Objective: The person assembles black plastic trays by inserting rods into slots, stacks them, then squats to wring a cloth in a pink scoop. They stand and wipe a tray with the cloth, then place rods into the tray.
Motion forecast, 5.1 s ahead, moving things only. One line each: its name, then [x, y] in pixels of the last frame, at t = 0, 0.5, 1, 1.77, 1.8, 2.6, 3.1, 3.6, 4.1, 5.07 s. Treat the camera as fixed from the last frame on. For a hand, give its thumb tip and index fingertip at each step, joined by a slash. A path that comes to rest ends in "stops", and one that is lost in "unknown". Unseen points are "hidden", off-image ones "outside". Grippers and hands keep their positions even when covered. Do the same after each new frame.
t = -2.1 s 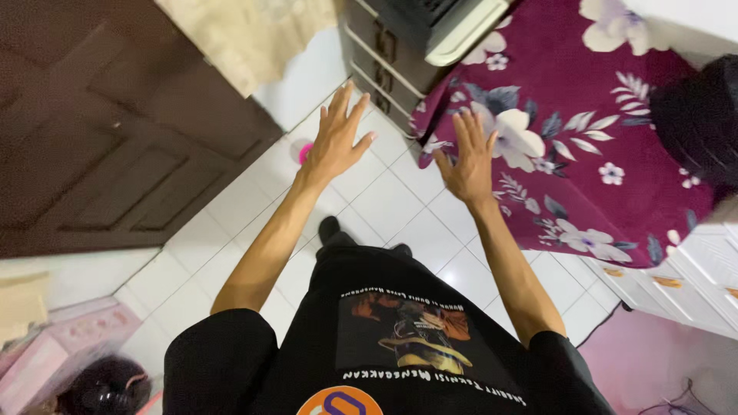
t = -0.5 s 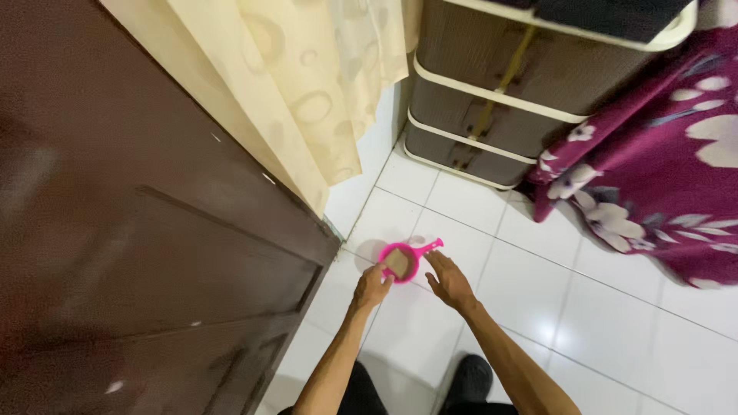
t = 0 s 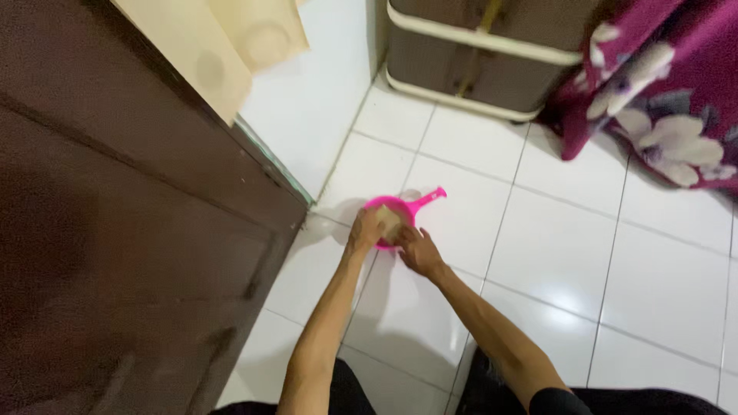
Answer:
pale yellow cloth: [390, 222] [427, 235] [449, 246] [451, 236] [450, 235] [449, 240] [449, 243] [455, 238] stops
left hand: [384, 221]/[381, 204] [421, 238]/[417, 220] [453, 243]/[448, 236] [443, 234]/[442, 228] [441, 234]/[442, 227] [441, 237]/[443, 239] [445, 240]/[445, 242] [451, 233]/[443, 233] [445, 226]/[445, 226] [445, 229]/[444, 222]
right hand: [400, 252]/[394, 241] [431, 264]/[431, 261] [452, 276]/[457, 268] [461, 243]/[462, 233] [461, 242]/[462, 233] [456, 244]/[455, 242] [454, 243]/[453, 237] [470, 236]/[467, 233] [461, 234]/[455, 228] [472, 234]/[469, 225]

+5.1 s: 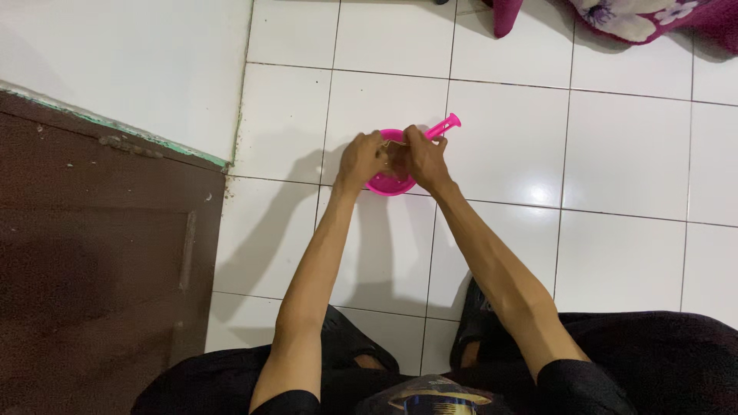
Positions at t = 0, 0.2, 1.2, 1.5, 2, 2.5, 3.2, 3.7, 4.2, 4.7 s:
pale yellow cloth: [393, 157] [393, 164] [392, 139] [392, 148] [395, 149] [400, 148] [399, 152] [391, 158] stops
left hand: [381, 154]/[379, 146] [383, 168]/[386, 161] [393, 142]/[385, 133] [373, 144]/[379, 128] [396, 161]/[393, 150] [391, 167]/[391, 161] [393, 158]/[384, 162] [395, 156]/[393, 154] [392, 164]/[388, 157] [386, 152]/[387, 148]
right hand: [412, 151]/[405, 142] [397, 163]/[397, 156] [398, 128]/[392, 130] [403, 136]/[400, 124] [413, 134]/[406, 114] [418, 133]/[412, 122] [421, 137]/[421, 128] [400, 165]/[396, 164] [398, 168]/[399, 158] [398, 179]/[399, 163]

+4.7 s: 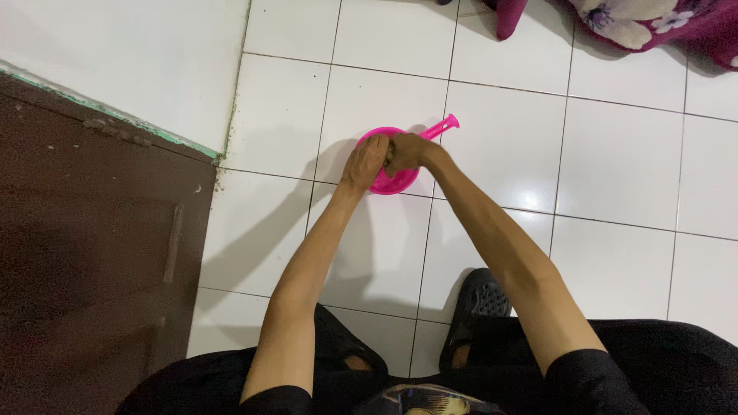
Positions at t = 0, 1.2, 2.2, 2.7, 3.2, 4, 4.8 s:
left hand: [383, 151]/[384, 147] [381, 173]/[385, 170] [386, 156]/[385, 157] [384, 169]/[383, 168] [393, 176]/[388, 162] [396, 157]/[398, 150] [384, 167]/[385, 164]

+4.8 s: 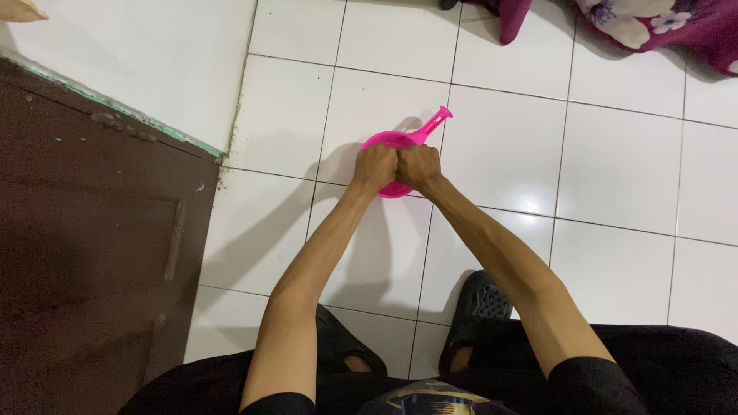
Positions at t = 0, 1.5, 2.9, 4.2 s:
pale yellow cloth: [398, 163] [394, 158] [403, 142] hidden
left hand: [386, 169]/[387, 166] [386, 166]/[397, 153] [392, 163]/[397, 142] unknown
right hand: [400, 168]/[405, 166] [398, 157]/[404, 155] [420, 112]/[414, 116] unknown

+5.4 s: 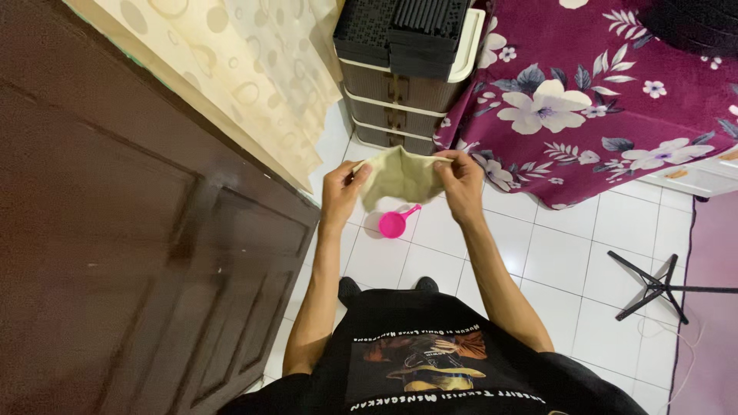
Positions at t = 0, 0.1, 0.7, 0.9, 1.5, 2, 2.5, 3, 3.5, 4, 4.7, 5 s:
pale yellow cloth: [402, 176] [399, 178] [377, 160] [376, 157] [383, 157] [397, 192] [384, 197] [399, 184] [400, 177] [405, 171] [415, 180] [413, 182]
left hand: [368, 167]/[369, 165] [363, 168]/[362, 164] [380, 173]/[384, 160] [377, 171]/[379, 156] [366, 179]/[383, 157] [379, 158]/[393, 147] [413, 181]/[413, 169] [376, 180]/[372, 178] [373, 150]/[377, 156] [398, 160]/[397, 170] [411, 182]/[414, 152] [414, 182]/[408, 155]
right hand: [439, 164]/[435, 159] [441, 161]/[442, 157] [388, 168]/[389, 160] [385, 168]/[387, 157] [377, 181]/[387, 164] [424, 184]/[417, 178] [428, 173]/[421, 153] [445, 155]/[438, 161] [437, 167]/[438, 159] [417, 165]/[422, 158] [429, 167]/[422, 162] [433, 167]/[427, 162]

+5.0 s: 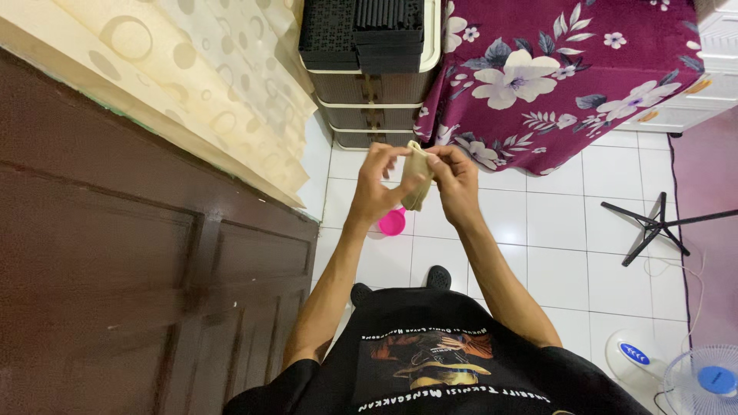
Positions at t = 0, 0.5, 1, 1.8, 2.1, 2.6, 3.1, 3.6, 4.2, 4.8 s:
pale yellow cloth: [416, 175] [438, 178] [495, 156] [533, 49] [540, 4] [555, 11] stops
left hand: [419, 174]/[407, 150] [430, 165]/[435, 161] [481, 151]/[477, 151] [516, 56]/[525, 44] [526, 21]/outside [539, 25]/[547, 9] [542, 28]/[547, 11] [539, 33]/[540, 18] outside [382, 0]/outside
right hand: [433, 156]/[426, 153] [476, 153]/[467, 131] [525, 129]/[508, 131] [547, 62]/[543, 50] [551, 28]/[550, 8] [569, 28]/[567, 10] [575, 18]/[570, 6] [572, 21]/[574, 12] [514, 14]/[507, 14] outside

